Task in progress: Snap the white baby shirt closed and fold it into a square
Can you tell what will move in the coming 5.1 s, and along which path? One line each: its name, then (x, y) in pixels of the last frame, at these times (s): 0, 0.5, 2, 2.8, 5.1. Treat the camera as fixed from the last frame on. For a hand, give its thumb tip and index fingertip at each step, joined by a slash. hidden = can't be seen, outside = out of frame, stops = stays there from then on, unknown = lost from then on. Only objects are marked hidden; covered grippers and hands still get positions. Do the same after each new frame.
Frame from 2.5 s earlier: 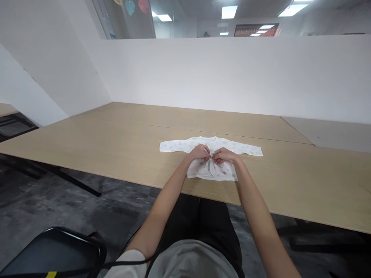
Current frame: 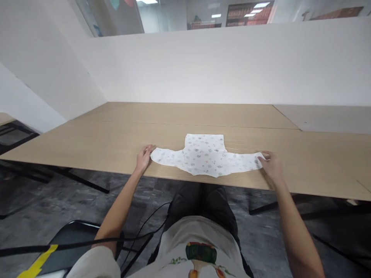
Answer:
left hand: (151, 147)/(152, 145) (159, 153)/(160, 147) (183, 169)/(189, 168) (185, 143)/(187, 140) (182, 136)/(185, 140)
right hand: (260, 156)/(262, 153) (206, 148)/(204, 142) (228, 175)/(225, 173) (223, 145)/(223, 141) unknown

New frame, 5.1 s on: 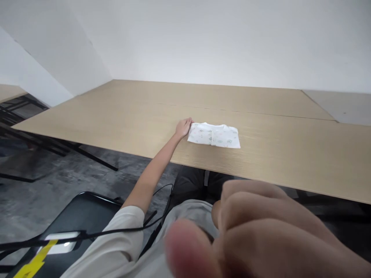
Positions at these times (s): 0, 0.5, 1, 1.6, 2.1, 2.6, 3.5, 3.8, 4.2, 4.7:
white patterned baby shirt: (214, 135) (214, 135) (214, 135) (216, 124) (223, 136) (215, 148) (216, 141) stops
left hand: (190, 118)/(193, 124) (190, 118)/(192, 124) (196, 123)/(195, 126) (203, 102)/(198, 102) (201, 96)/(195, 98) (180, 126)/(177, 125) (217, 125)/(217, 126) (217, 125)/(218, 126) (218, 123)/(218, 125) (218, 127)/(218, 128)

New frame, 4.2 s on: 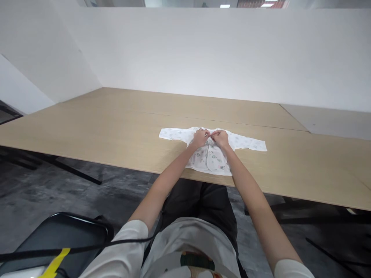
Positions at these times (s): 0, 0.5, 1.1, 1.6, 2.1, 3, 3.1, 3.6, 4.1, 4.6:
left hand: (210, 134)/(210, 136) (210, 138)/(210, 139) (207, 143)/(208, 144) (209, 142)/(210, 144) (211, 146)/(210, 144) (207, 153)/(207, 154) (207, 153)/(207, 154) (208, 152)/(208, 153) (211, 151)/(210, 151) (210, 153)/(210, 152)
right hand: (212, 137)/(212, 136) (213, 134)/(215, 132) (212, 145)/(210, 142) (212, 144)/(212, 138) (213, 141)/(212, 138) (210, 155)/(214, 155) (210, 155)/(213, 155) (211, 153)/(214, 154) stops

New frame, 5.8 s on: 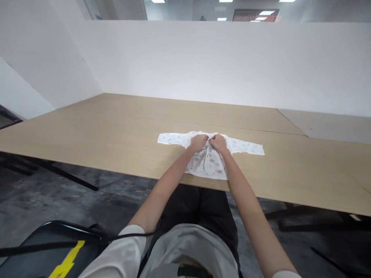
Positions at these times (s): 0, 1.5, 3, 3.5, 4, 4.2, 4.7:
left hand: (206, 138)/(208, 139) (202, 140)/(206, 141) (208, 146)/(210, 145) (210, 144)/(210, 142) (209, 145)/(210, 141) (209, 144)/(210, 140) (207, 147)/(209, 144)

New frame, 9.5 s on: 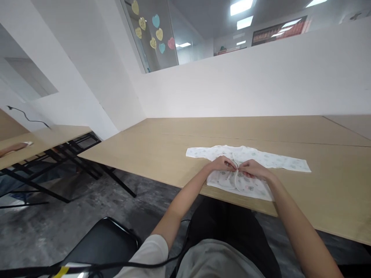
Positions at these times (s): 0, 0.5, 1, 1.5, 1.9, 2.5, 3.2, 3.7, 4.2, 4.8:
white patterned baby shirt: (239, 171) (239, 171) (239, 171) (240, 171) (239, 171) (238, 171) (239, 172) (239, 171) (238, 171) (241, 148)
left hand: (236, 172)/(237, 170) (236, 172)/(235, 171) (234, 170)/(235, 170) (235, 170)/(234, 167) (237, 168)/(235, 167) (233, 170)/(236, 169) (236, 178)/(235, 163) (233, 180)/(235, 166) (201, 151)/(201, 148) (184, 133)/(186, 133)
right hand: (238, 171)/(244, 175) (237, 170)/(244, 173) (235, 169)/(241, 173) (234, 172)/(238, 174) (234, 171)/(238, 174) (236, 171)/(239, 174) (235, 172)/(240, 175) (239, 192)/(234, 188) (285, 157)/(283, 157) (336, 146)/(337, 147)

